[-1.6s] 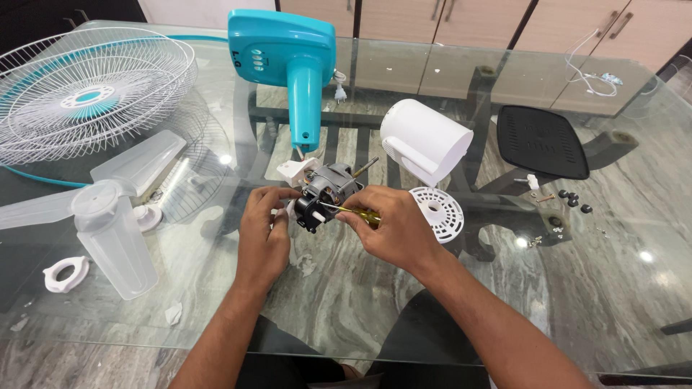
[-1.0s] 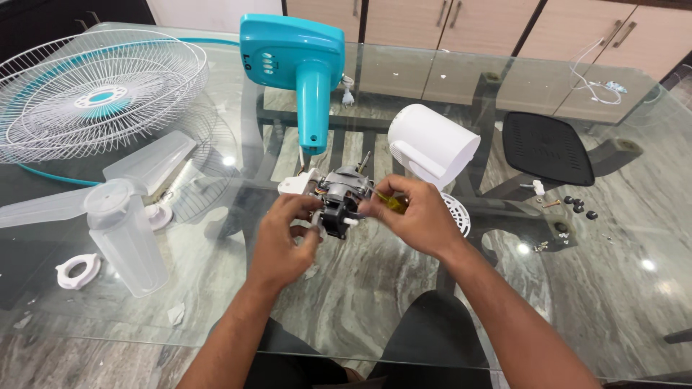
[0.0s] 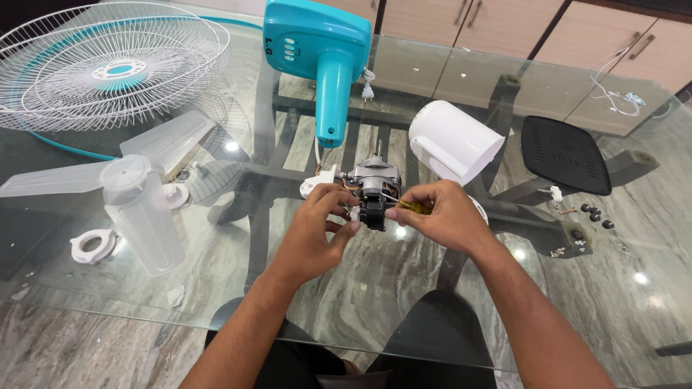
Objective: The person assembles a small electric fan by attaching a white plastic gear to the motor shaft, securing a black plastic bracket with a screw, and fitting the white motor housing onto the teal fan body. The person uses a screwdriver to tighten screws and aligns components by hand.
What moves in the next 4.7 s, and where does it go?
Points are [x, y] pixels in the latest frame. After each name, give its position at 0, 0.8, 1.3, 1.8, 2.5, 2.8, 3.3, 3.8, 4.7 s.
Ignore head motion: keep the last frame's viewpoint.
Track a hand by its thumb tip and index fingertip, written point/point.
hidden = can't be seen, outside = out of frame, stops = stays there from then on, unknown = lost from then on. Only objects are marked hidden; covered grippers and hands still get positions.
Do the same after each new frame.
left hand: [356, 227]/[357, 205] [342, 212]/[353, 204] [326, 221]/[349, 205] [333, 210]/[343, 200] [326, 206]/[327, 190] [311, 197]/[306, 182] [309, 198]/[305, 183] [310, 197]/[305, 182] [338, 210]/[346, 203]

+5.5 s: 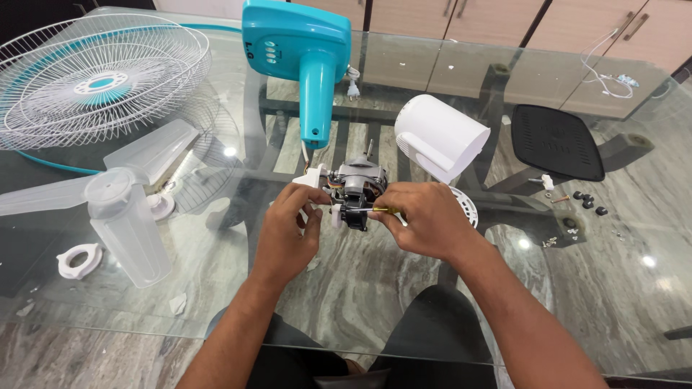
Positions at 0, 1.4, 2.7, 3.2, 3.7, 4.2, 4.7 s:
left hand: [317, 214]/[326, 201] [318, 217]/[324, 200] [312, 213]/[313, 195] stops
right hand: [374, 218]/[378, 212] [370, 217]/[375, 215] [366, 221]/[373, 213] [364, 221]/[374, 215] [362, 226]/[370, 211] [361, 217]/[372, 216] [362, 219]/[367, 208]

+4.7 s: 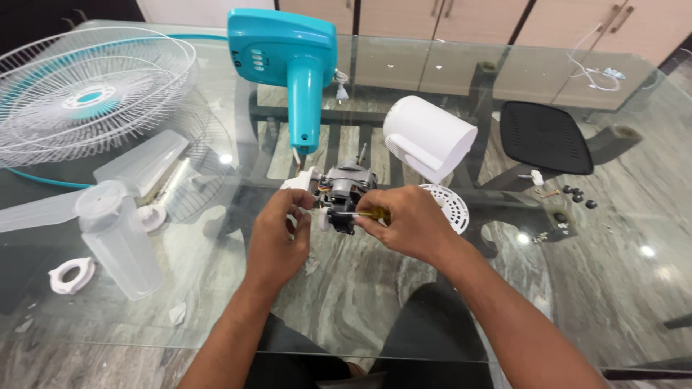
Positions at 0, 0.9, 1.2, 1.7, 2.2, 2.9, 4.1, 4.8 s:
yellow-handled screwdriver: [369, 214] [390, 190] [388, 196] [388, 199] [386, 204] stops
left hand: [308, 218]/[309, 203] [343, 232]/[326, 202] [346, 237]/[327, 202] [339, 231]/[330, 204] [338, 231]/[338, 205] [334, 230]/[339, 201] [351, 242]/[339, 201] [348, 239]/[338, 203]
right hand: [355, 223]/[359, 212] [383, 201]/[376, 186] [386, 204]/[379, 192] [391, 207]/[383, 196] [384, 211]/[378, 200] [380, 216]/[377, 204] stops

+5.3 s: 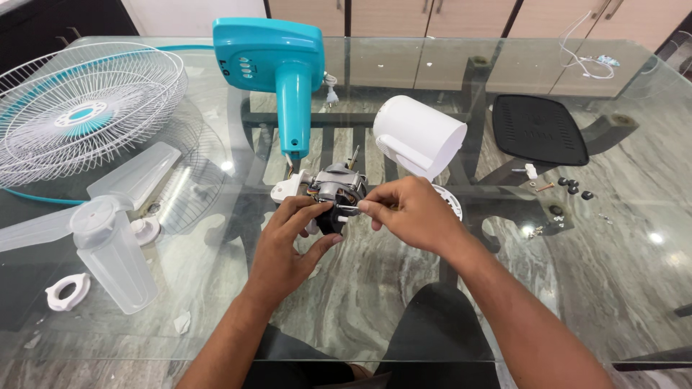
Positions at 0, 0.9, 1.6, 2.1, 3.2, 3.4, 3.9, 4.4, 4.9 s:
left hand: [341, 240]/[331, 205] [338, 238]/[330, 205] [333, 236]/[326, 203] [331, 236]/[326, 203] [328, 236]/[322, 203] stops
right hand: [364, 209]/[368, 217] [360, 216]/[364, 216] [361, 217]/[361, 206] [355, 212]/[357, 213] [348, 222]/[354, 210] [352, 219]/[353, 210] [346, 228]/[353, 208] [346, 216]/[350, 212] [354, 227]/[354, 208]

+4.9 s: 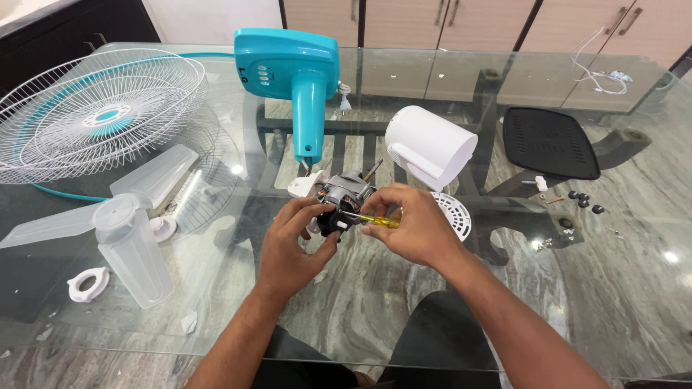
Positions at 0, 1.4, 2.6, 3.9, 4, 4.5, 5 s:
yellow-handled screwdriver: [374, 219] [464, 151] [411, 186] [457, 154] [459, 152] [464, 156] [448, 164]
grey fan motor with black gearbox: [341, 201] [337, 200] [325, 198] [338, 206] stops
white plastic motor housing: [430, 147] [430, 147] [430, 147] [413, 148] [413, 139] [417, 145] [416, 149]
left hand: [336, 238]/[333, 206] [315, 221]/[301, 191] [291, 225]/[285, 185] [339, 231]/[315, 191] [345, 238]/[317, 193] [340, 232]/[311, 197] [338, 234]/[313, 201]
right hand: [364, 231]/[365, 212] [455, 131]/[451, 140] [386, 177]/[399, 176] [444, 149]/[438, 150] [448, 145]/[441, 152] [448, 145]/[446, 152] [431, 149]/[429, 154]

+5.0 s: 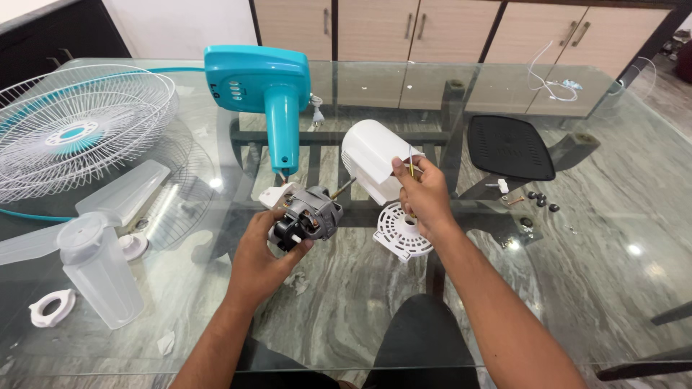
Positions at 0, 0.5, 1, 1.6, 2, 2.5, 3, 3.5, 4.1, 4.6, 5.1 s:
yellow-handled screwdriver: [413, 173] [411, 169] [407, 169] [403, 172] [421, 163] [389, 180] [358, 209] [344, 220] hidden hidden hidden
grey fan motor with black gearbox: [308, 217] [312, 228] [316, 230] [310, 231] [311, 233] [312, 233] [313, 238] [307, 240] [309, 238] [299, 241] [302, 240]
white plastic motor housing: [379, 160] [375, 160] [367, 162] [364, 164] [380, 111] [347, 117] [279, 187] [262, 201] [240, 196] [208, 210] [214, 211]
teal fan base: [267, 92] [267, 93] [269, 96] [273, 105] stops
left hand: [310, 245]/[285, 213] [302, 253]/[291, 215] [290, 257]/[297, 222] [276, 256]/[301, 230] [275, 258]/[301, 231] [273, 259]/[301, 229] [279, 250]/[240, 207] [281, 271]/[266, 215] [251, 225]/[247, 204] [209, 215]/[224, 215] [215, 215]/[212, 217]
right hand: [396, 159]/[396, 164] [395, 160]/[394, 166] [391, 162]/[389, 167] [385, 165]/[384, 167] [401, 153]/[400, 157] [367, 177]/[363, 174] [332, 214]/[325, 195] [320, 224]/[321, 215] [327, 270]/[336, 176] [315, 283]/[317, 198] [312, 267]/[309, 199]

